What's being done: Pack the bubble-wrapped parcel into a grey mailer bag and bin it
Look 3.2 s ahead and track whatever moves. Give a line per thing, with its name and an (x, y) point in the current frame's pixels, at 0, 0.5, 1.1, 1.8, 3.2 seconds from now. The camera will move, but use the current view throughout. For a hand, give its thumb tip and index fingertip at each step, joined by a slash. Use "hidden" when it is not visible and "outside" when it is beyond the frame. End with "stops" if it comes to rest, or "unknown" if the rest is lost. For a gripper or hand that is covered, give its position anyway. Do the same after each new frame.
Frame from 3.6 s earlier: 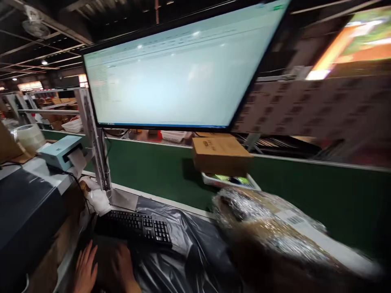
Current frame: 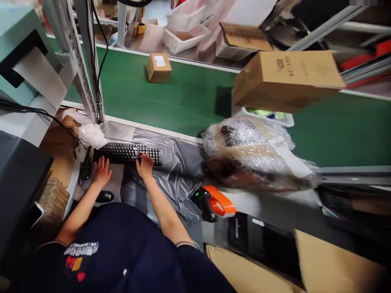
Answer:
right hand: (137, 160)/(138, 157) (128, 158)/(130, 152) (119, 164)/(119, 158) (117, 161)/(119, 154) (118, 163)/(119, 158)

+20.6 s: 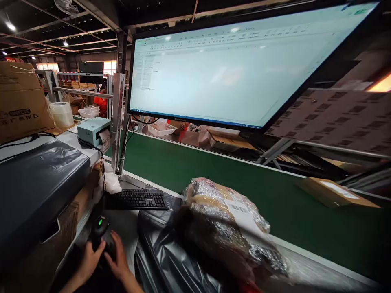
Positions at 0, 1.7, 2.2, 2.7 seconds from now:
black barcode scanner: (98, 231) (110, 230) (99, 239) (87, 250)
black computer mouse: (110, 246) (124, 250) (113, 251) (104, 252)
left hand: (105, 238)/(105, 235) (118, 233)/(119, 231) unknown
right hand: (105, 254)/(110, 231) (122, 253)/(120, 236) unknown

